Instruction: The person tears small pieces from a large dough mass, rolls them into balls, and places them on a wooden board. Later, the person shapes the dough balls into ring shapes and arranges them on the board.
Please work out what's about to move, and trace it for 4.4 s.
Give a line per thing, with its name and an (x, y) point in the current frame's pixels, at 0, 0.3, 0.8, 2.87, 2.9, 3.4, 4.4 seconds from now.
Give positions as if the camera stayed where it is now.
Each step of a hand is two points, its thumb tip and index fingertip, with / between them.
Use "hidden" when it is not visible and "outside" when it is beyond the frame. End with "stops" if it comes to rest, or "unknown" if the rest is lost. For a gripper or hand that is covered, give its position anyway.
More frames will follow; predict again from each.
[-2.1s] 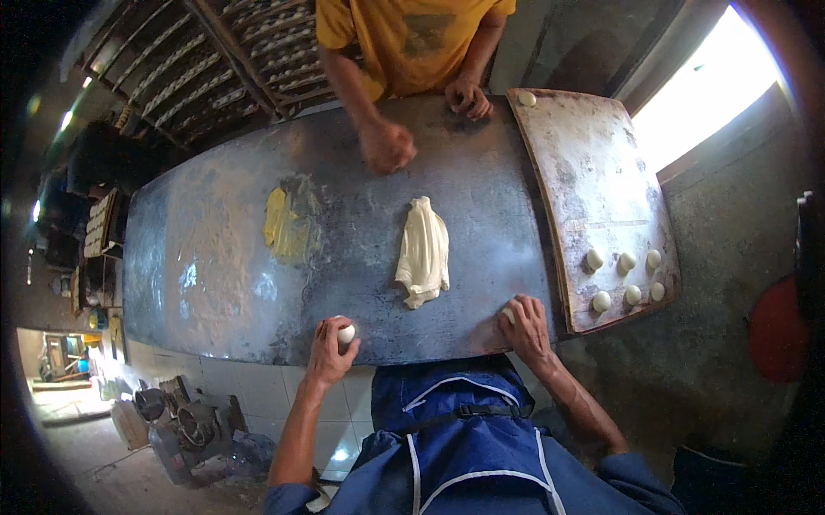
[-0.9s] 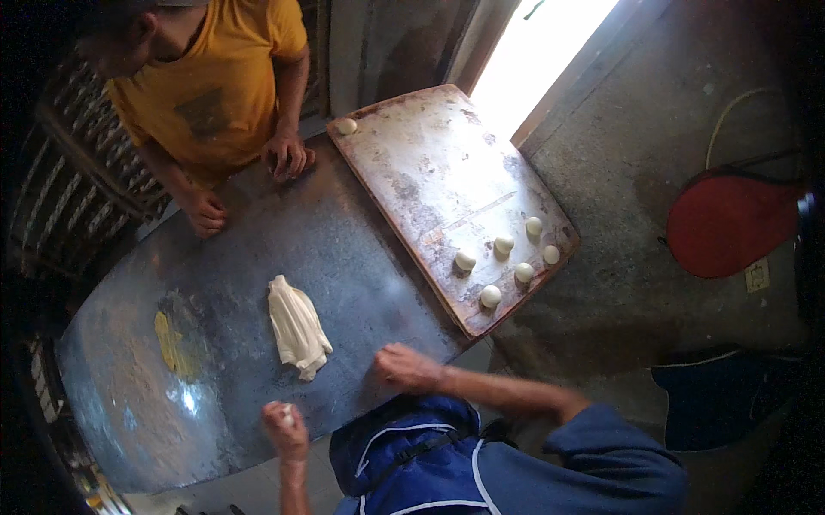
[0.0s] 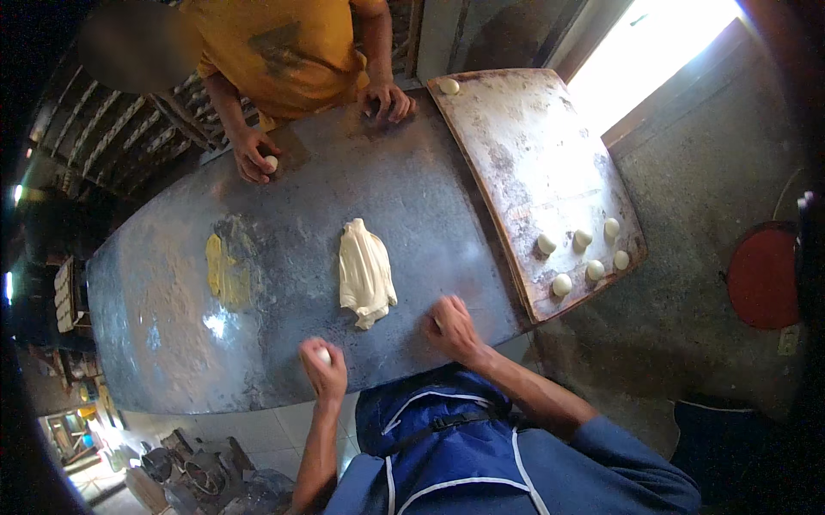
large dough mass: (366, 273) (366, 273) (366, 273) (360, 261) (359, 262) (349, 265) (346, 263)
small dough ball: (322, 355) (306, 367) hidden (638, 250) stops
small dough ball: (438, 323) (442, 325) (537, 319) (473, 312) (469, 300) (532, 271) (631, 220)
left hand: (322, 344)/(314, 345) (313, 360)/(303, 355) (537, 282)/(564, 262) (377, 290)/(347, 274) (376, 289)/(347, 274) (342, 284)/(324, 275) (357, 314)/(323, 287)
right hand: (438, 313)/(446, 301) (444, 313)/(450, 309) (540, 317)/(546, 302) (426, 315)/(436, 303) (427, 306)/(438, 294) (448, 325)/(450, 315) (561, 287)/(579, 254)

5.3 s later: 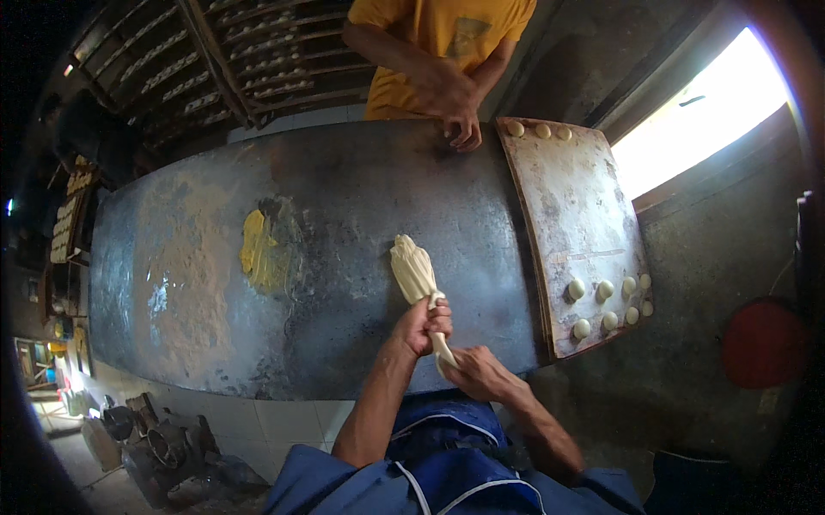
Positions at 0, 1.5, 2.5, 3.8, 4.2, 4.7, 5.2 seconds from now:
small dough ball: hidden (380, 350) (349, 356) (373, 357) (323, 352) (449, 277) (556, 206)
small dough ball: hidden (451, 349) (494, 341) hidden hidden hidden (570, 250)
left hand: (433, 291)/(437, 302) (389, 340)/(373, 335) (356, 354)/(349, 344) (376, 343)/(368, 343) (340, 344)/(335, 345) (413, 374)/(429, 362) (535, 235)/(539, 196)
right hand: (442, 377)/(444, 367) (449, 343)/(466, 326) (480, 346)/(484, 335) (449, 341)/(467, 328) (477, 329)/(485, 324) (490, 360)/(493, 341) (578, 257)/(605, 241)

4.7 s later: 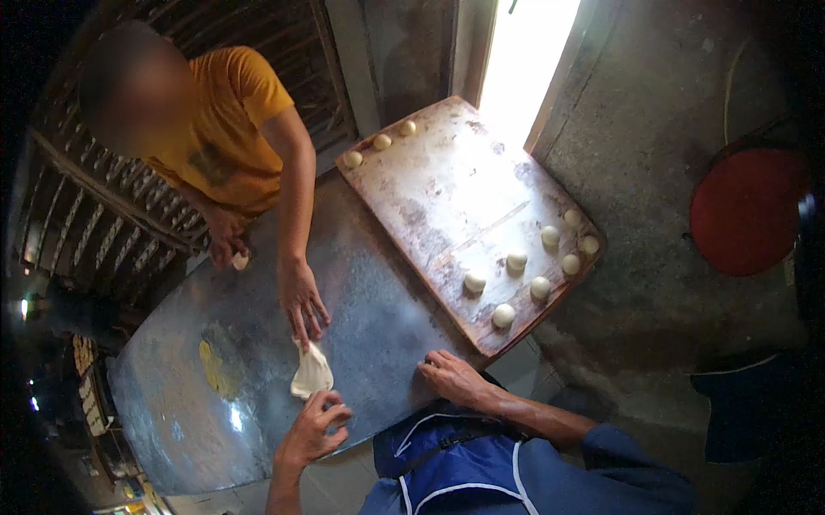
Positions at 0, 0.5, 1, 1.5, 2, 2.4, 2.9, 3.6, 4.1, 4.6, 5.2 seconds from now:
large dough mass: (311, 372) (311, 372) (306, 380) (276, 348) (310, 327) (302, 311) (313, 324) stops
small dough ball: (343, 333) (412, 210) stops
small dough ball: hidden hidden hidden hidden hidden hidden hidden (332, 415) (315, 393) (297, 416) (298, 426)
small dough ball: hidden hidden hidden hidden hidden (298, 353) (417, 383) (418, 374) (422, 362) (427, 349) (465, 289)
left hand: (343, 426)/(348, 413) (413, 248)/(389, 214) (323, 395)/(304, 379) (266, 398)/(268, 384) (341, 317)/(344, 323) (339, 347)/(349, 356) (327, 418)/(314, 414) (331, 405)/(321, 407) (316, 387)/(305, 389) (303, 403)/(295, 407) (306, 426)/(302, 420)
right hand: (430, 381)/(422, 365) (449, 252)/(469, 218) (322, 373)/(295, 362) (324, 366)/(327, 363) (351, 380)/(361, 378) (291, 363)/(287, 355) (413, 379)/(398, 353) (407, 375)/(413, 358) (383, 375)/(392, 353) (409, 352)/(414, 337) (430, 365)/(430, 357)

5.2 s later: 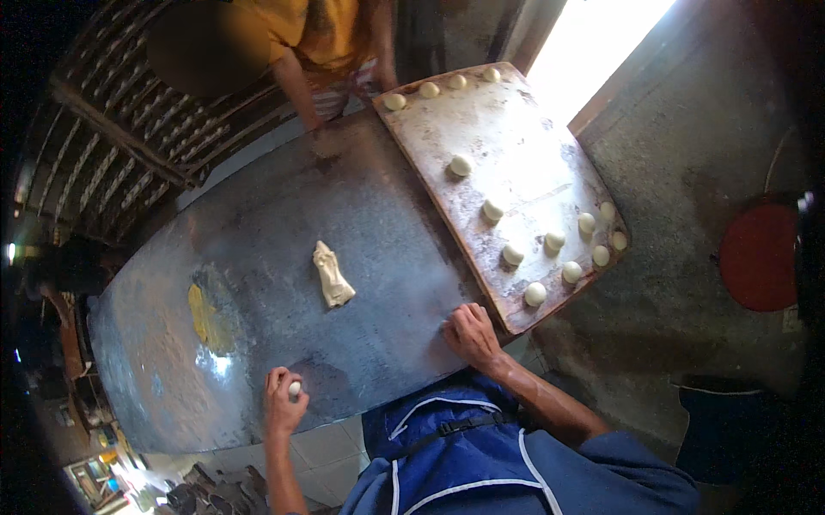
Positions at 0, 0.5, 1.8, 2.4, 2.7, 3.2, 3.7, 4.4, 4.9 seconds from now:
large dough mass: (331, 276) (331, 276) (312, 370) hidden hidden hidden hidden hidden hidden
small dough ball: (294, 389) (497, 147) stops
small dough ball: (505, 261) (566, 197) (533, 203) stops
small dough ball: hidden hidden hidden (369, 404) (314, 377) (323, 352) (306, 370) (290, 368) (294, 381)
small dough ball: hidden hidden hidden (396, 428) (433, 341) (439, 333) (444, 326) hidden hidden
left hand: (303, 390)/(299, 383) (501, 165)/(494, 120) (307, 383)/(300, 336) (352, 389)/(356, 385) (317, 364)/(308, 359) (334, 347)/(320, 348) (314, 360)/(304, 362) (303, 369)/(294, 367) (303, 378)/(286, 371)
right hand: (446, 335)/(448, 326) (543, 212)/(586, 175) (328, 379)/(314, 363) (385, 430)/(378, 426) (422, 335)/(423, 324) (382, 345)/(394, 330) (423, 330)/(434, 314) (418, 323)/(426, 315) (445, 339)/(453, 328)

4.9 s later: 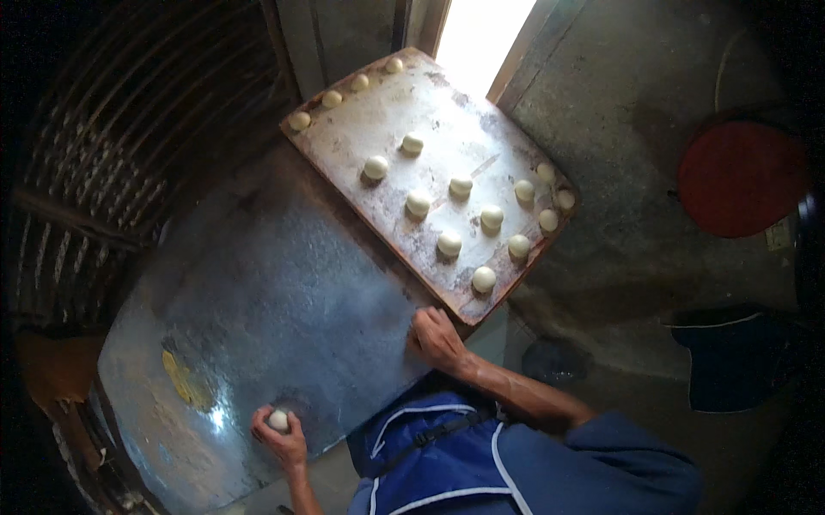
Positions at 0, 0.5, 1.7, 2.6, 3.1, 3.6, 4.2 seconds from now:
small dough ball: (411, 143) (411, 143) (411, 143) (411, 143) (403, 159) (391, 405) (373, 319)
small dough ball: (278, 420) (292, 415) (318, 394) (346, 341) (341, 340) (341, 401) (274, 394)
small dough ball: hidden (416, 350) hidden (513, 162) (496, 170) stops
left hand: (286, 415)/(268, 412) (301, 416)/(292, 406) (302, 386)/(297, 392) (356, 347)/(347, 334) (340, 335)/(334, 324) (328, 390)/(327, 382) (295, 379)/(286, 385)
right hand: (408, 344)/(412, 332) (412, 360)/(397, 347) (371, 353)/(370, 337) (491, 176)/(516, 151) (396, 176)/(386, 169) (406, 412)/(385, 416) (372, 327)/(372, 316)

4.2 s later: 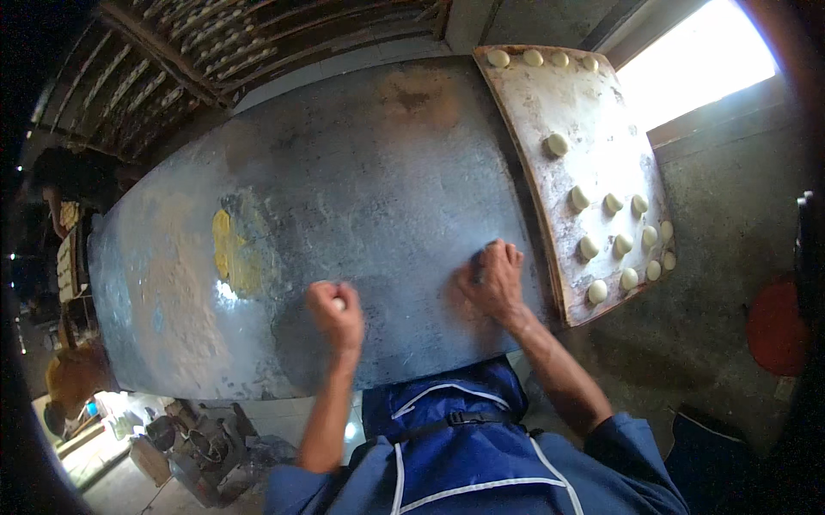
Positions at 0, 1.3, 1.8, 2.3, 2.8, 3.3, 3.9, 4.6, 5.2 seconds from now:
small dough ball: (480, 273) (512, 322) (633, 141) hidden hidden hidden hidden hidden hidden
small dough ball: (338, 304) (379, 314) (598, 139) hidden hidden hidden hidden hidden hidden
left hand: (368, 297)/(357, 301) (385, 329)/(395, 316) (599, 166)/(591, 119) (374, 382)/(342, 377) (300, 493)/(278, 480) (220, 451)/(236, 451) (184, 430)/(187, 430) (170, 391)/(169, 390) (147, 388)/(148, 389)
right hand: (470, 280)/(480, 270) (514, 332)/(512, 319) (616, 151)/(655, 131) (468, 404)/(433, 390) (290, 464)/(291, 464) (178, 414)/(184, 419) (133, 403)/(131, 395) (122, 353)/(117, 345) (125, 343)/(120, 338)

